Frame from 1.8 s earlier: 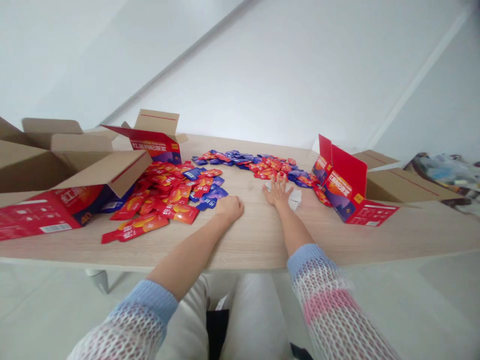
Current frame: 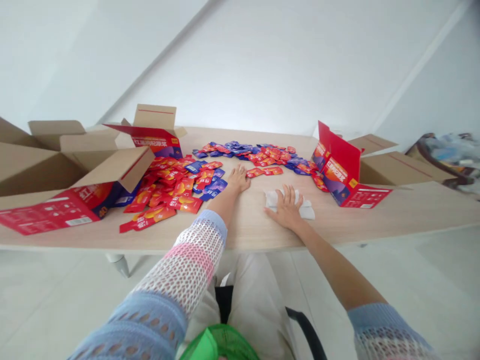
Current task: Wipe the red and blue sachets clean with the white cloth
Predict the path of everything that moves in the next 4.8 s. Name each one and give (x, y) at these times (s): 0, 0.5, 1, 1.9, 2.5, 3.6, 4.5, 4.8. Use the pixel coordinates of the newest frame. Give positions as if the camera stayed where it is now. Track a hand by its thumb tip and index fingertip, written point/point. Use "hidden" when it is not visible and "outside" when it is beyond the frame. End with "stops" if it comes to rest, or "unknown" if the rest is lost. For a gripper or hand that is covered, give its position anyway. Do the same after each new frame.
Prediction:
white cloth: (291, 204) (279, 180) (272, 188) (254, 191) (272, 182) (251, 188) (252, 190) (256, 186)
red sachet: (254, 173) (262, 194) (250, 199) (241, 202) (259, 194) (241, 198) (237, 192) (239, 191)
left hand: (249, 179)/(247, 169) (259, 202)/(253, 192) (250, 205)/(247, 195) (249, 204)/(248, 196) (247, 193)/(245, 193) (250, 205)/(248, 208) (239, 194)/(241, 195) (233, 193)/(240, 192)
right hand: (266, 207)/(278, 190) (283, 175)/(283, 181) (260, 189)/(265, 185) (250, 194)/(251, 188) (263, 179)/(269, 175) (248, 185)/(247, 182) (250, 185)/(253, 174) (253, 190)/(254, 181)

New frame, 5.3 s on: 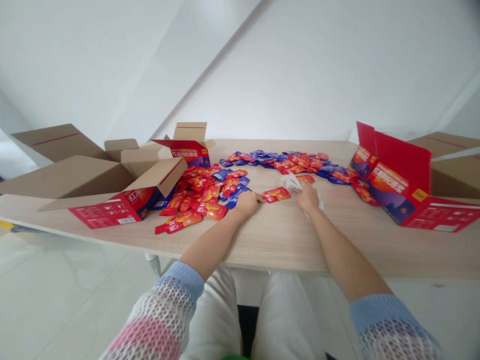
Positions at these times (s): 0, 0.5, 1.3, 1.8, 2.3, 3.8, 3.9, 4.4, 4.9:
white cloth: (297, 187) (274, 194) (293, 184) (273, 195) (284, 192) (272, 193) (277, 191) (287, 188) (280, 187)
red sachet: (275, 195) (265, 200) (274, 193) (268, 201) (271, 199) (268, 201) (272, 198) stops
right hand: (297, 189)/(296, 181) (273, 200)/(266, 189) (293, 186)/(298, 177) (269, 201)/(268, 195) (277, 192)/(285, 194) (269, 198)/(276, 195) (271, 195)/(278, 193) (281, 190)/(290, 194) (277, 190)/(278, 180)

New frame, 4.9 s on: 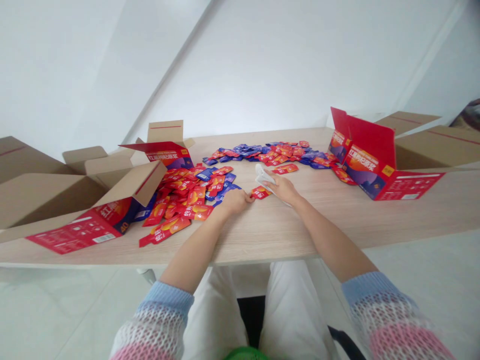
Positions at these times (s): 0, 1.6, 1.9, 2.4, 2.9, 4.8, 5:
white cloth: (266, 179) (272, 172) (260, 189) (268, 187) (279, 175) (263, 185) (263, 192)
left hand: (247, 200)/(251, 201) (238, 205)/(254, 202) (238, 207)/(256, 206) (232, 204)/(253, 203) (232, 205)/(254, 201) unknown
right hand: (263, 183)/(264, 172) (271, 173)/(271, 176) (250, 194)/(249, 186) (257, 190)/(262, 181) (278, 173)/(282, 177) (253, 193)/(251, 186) (254, 193)/(253, 184)

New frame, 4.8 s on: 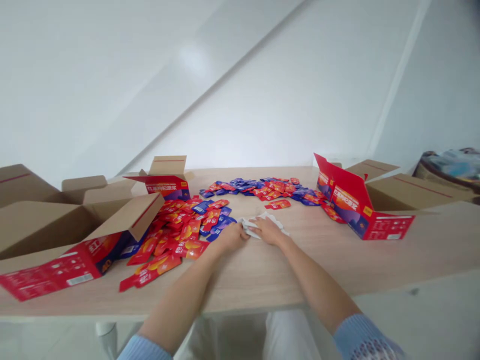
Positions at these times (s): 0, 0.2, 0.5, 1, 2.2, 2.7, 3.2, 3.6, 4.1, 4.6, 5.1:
white cloth: (258, 225) (258, 232) (272, 223) (264, 215) (267, 213) (259, 230) (266, 225) (271, 221) (260, 233) (265, 227) (273, 226)
red sachet: hidden hidden (254, 233) (256, 232) (258, 231) (244, 237) (254, 233) stops
right hand: (249, 233)/(246, 225) (249, 233)/(248, 224) (262, 222)/(263, 215) (263, 215)/(265, 204) (268, 211)/(266, 204) (252, 233)/(248, 230) unknown

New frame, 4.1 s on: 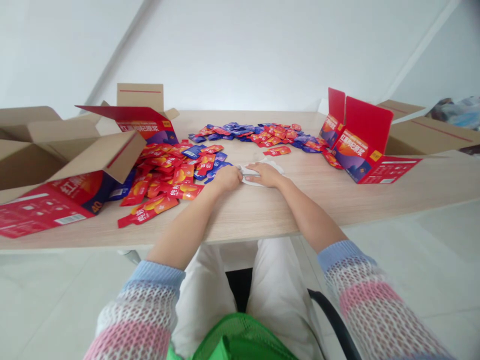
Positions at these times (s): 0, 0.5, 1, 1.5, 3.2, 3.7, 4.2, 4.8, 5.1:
white cloth: (257, 174) (262, 169) (270, 168) (287, 155) (254, 170) (257, 172) (266, 168) (278, 153) (256, 174)
left hand: (237, 179)/(240, 182) (242, 180)/(245, 182) (246, 182)/(244, 183) (239, 182)/(245, 183) (234, 184)/(247, 187) (233, 184)/(250, 186) (232, 184)/(247, 183) (230, 185)/(247, 183) (232, 186)/(250, 187)
right hand: (246, 180)/(244, 168) (249, 174)/(256, 162) (257, 170)/(263, 159) (287, 149)/(293, 148) (252, 167)/(254, 161) (249, 176)/(252, 165) (256, 170)/(264, 162) (279, 150)/(280, 144) (249, 178)/(245, 171)

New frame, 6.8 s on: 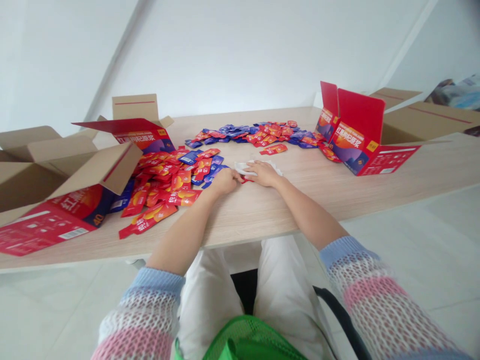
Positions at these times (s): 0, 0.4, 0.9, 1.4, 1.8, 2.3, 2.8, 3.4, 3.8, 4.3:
white cloth: (252, 169) (273, 162) (258, 161) (256, 169) (267, 166) (277, 155) (274, 166) (274, 161) (278, 164) (247, 162)
red sachet: (247, 178) (256, 174) (253, 176) (255, 180) (253, 178) (257, 172) (253, 174) (256, 172) (250, 165) (239, 176)
left hand: (233, 182)/(244, 182) (232, 182)/(244, 182) (233, 182)/(245, 181) (232, 183)/(246, 182) (231, 183)/(246, 181) (232, 182)/(245, 182) (234, 182)/(246, 183) (248, 181)/(244, 173) (245, 175)/(244, 172) (236, 172)/(240, 169)
right hand: (244, 180)/(242, 169) (270, 162)/(266, 160) (255, 163)/(252, 156) (253, 178)/(255, 174) (262, 174)/(264, 171) (272, 153)/(276, 150) (257, 165)/(260, 162) (260, 161)/(272, 156) (265, 155)/(271, 158) (241, 160)/(242, 153)

